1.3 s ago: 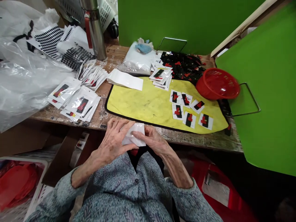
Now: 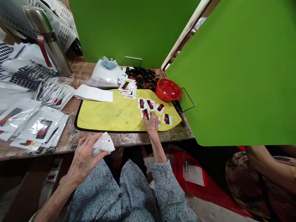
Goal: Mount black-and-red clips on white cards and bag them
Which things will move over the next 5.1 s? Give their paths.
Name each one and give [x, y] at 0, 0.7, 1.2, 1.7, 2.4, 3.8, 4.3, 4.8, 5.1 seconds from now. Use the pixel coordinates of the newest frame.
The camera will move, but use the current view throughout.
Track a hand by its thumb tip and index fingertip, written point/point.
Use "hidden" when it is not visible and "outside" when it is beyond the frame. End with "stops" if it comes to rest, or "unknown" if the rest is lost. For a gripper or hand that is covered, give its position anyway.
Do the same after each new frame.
white plastic pouch: [104, 144] [104, 142] [106, 146] [104, 143] [104, 146] [103, 161] [102, 158] [100, 150] [102, 151]
white card with black-and-red clip: [145, 115] [116, 142] [109, 145] [106, 142] [103, 146] [100, 162] [99, 160] [98, 156] [101, 155]
left hand: [107, 148]/[103, 134] [105, 147]/[102, 133] [108, 151]/[109, 135] [106, 149]/[105, 132] [108, 151]/[106, 134] [104, 147]/[103, 151] [103, 148]/[104, 150] [98, 140]/[97, 144] [101, 141]/[100, 145]
right hand: [146, 117]/[146, 114] [115, 144]/[116, 144] [111, 147]/[111, 143] [109, 139]/[114, 136] [107, 141]/[113, 142] [98, 158]/[102, 159] [99, 157]/[107, 159] [105, 141]/[108, 145] [101, 143]/[107, 145]

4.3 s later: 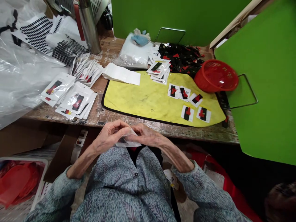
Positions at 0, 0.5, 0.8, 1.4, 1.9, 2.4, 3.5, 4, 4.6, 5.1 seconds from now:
white plastic pouch: [128, 139] [127, 131] [129, 132] [116, 100] stops
white card with black-and-red clip: [125, 141] [125, 136] [128, 136] [116, 103] stops
white plastic pouch: hidden hidden hidden [124, 73] [121, 71] [121, 70] [129, 133] [133, 122] [136, 129] [134, 118]
left hand: [131, 130]/[130, 132] [126, 121]/[124, 125] [129, 122]/[127, 126] [116, 90]/[107, 80] [118, 103]/[119, 99] [120, 85]/[118, 85] [136, 123]/[136, 126] [139, 128]/[134, 133] [134, 129]/[132, 136] [131, 128]/[128, 135]
right hand: [126, 137]/[132, 141] [133, 123]/[134, 128] [129, 125]/[133, 128] [131, 84]/[130, 83] [127, 80]/[123, 81] [126, 81]/[126, 85] [139, 129]/[141, 133] [133, 130]/[138, 137] [131, 131]/[137, 139] [135, 130]/[131, 131]

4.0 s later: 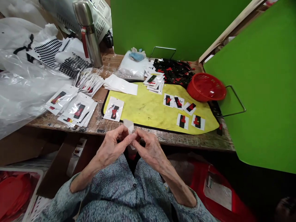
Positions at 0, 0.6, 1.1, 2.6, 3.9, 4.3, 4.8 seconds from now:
white plastic pouch: [129, 129] [132, 136] [130, 126] [131, 139] [135, 136] [135, 137] [131, 136]
white card with black-and-red clip: [183, 121] [183, 121] [183, 121] [183, 121] [184, 119] [185, 119] [151, 136]
left hand: [134, 135]/[130, 140] [131, 136]/[129, 143] [128, 135]/[125, 143] [131, 142]/[125, 120] [134, 141]/[134, 126] [134, 141]/[132, 129] [133, 140]/[131, 128]
right hand: [130, 137]/[135, 144] [128, 138]/[134, 146] [132, 137]/[128, 139] [133, 137]/[133, 140] [183, 120]/[188, 121] [183, 118]/[187, 118] [148, 135]/[147, 136]

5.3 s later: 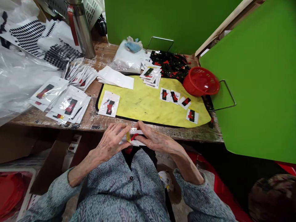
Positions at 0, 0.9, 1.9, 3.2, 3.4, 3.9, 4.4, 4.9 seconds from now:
white plastic pouch: [129, 137] [128, 130] [128, 134] [125, 147] [122, 145] [122, 134] [105, 105] [106, 106]
white card with black-and-red clip: [136, 137] [130, 130] [127, 135] [121, 149] [118, 150] [122, 140] [107, 110] [107, 111]
left hand: [130, 140]/[132, 128] [131, 138]/[129, 122] [131, 140]/[131, 124] [129, 137]/[127, 141] [128, 131]/[125, 135] [123, 124]/[120, 128] [111, 108]/[109, 103] [112, 111]/[110, 106]
right hand: [135, 136]/[135, 133] [139, 133]/[141, 130] [131, 132]/[133, 132] [123, 147]/[125, 147] [126, 135]/[129, 140] [125, 126]/[131, 130] [118, 88]/[118, 87] [121, 85]/[117, 86]

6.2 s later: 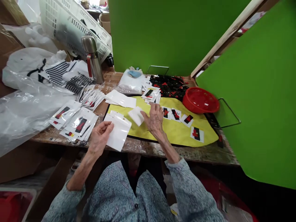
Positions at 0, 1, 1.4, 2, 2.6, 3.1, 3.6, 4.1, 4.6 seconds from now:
white plastic pouch: [117, 132] [133, 145] [132, 140] [137, 150] [138, 155] [135, 151] stops
white plastic pouch: [136, 115] [128, 116] stops
left hand: [115, 124]/[112, 125] [131, 144]/[132, 154] [130, 147]/[128, 155] [133, 145]/[129, 136] [138, 166]/[136, 141] [134, 153]/[132, 149] [136, 154]/[134, 145] [137, 155]/[135, 143] [136, 155]/[134, 139]
right hand: [142, 111]/[145, 107] [130, 145]/[137, 152] [140, 146]/[134, 147] [142, 150]/[137, 147] [135, 152]/[133, 152] [157, 144]/[155, 144] [201, 136]/[202, 128] [195, 134]/[199, 129] [192, 131]/[195, 127]

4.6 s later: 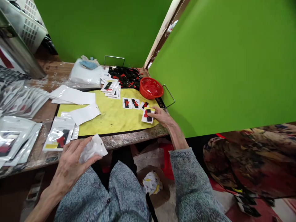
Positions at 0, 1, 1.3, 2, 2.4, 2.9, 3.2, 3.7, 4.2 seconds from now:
white plastic pouch: [94, 149] [93, 151] [95, 152] [100, 156] [98, 155] [98, 150] [97, 152] [93, 151] [92, 150]
white card with black-and-red clip: [148, 115] [121, 121] [121, 121] [121, 121] [121, 121] [121, 121] [121, 121] [121, 120] [125, 120]
left hand: [98, 153]/[93, 137] [97, 157]/[95, 138] [96, 157]/[96, 138] [97, 160]/[100, 144] [95, 158]/[99, 141] [99, 157]/[96, 139] [99, 156]/[96, 141] [88, 153]/[91, 144] [89, 152]/[91, 145]
right hand: [146, 114]/[148, 110] [97, 147]/[97, 150] [97, 147]/[99, 151] [93, 160]/[93, 158] [93, 160]/[93, 160] [95, 147]/[99, 153] [93, 149]/[95, 153] [122, 122]/[121, 123] [126, 115]/[127, 114]

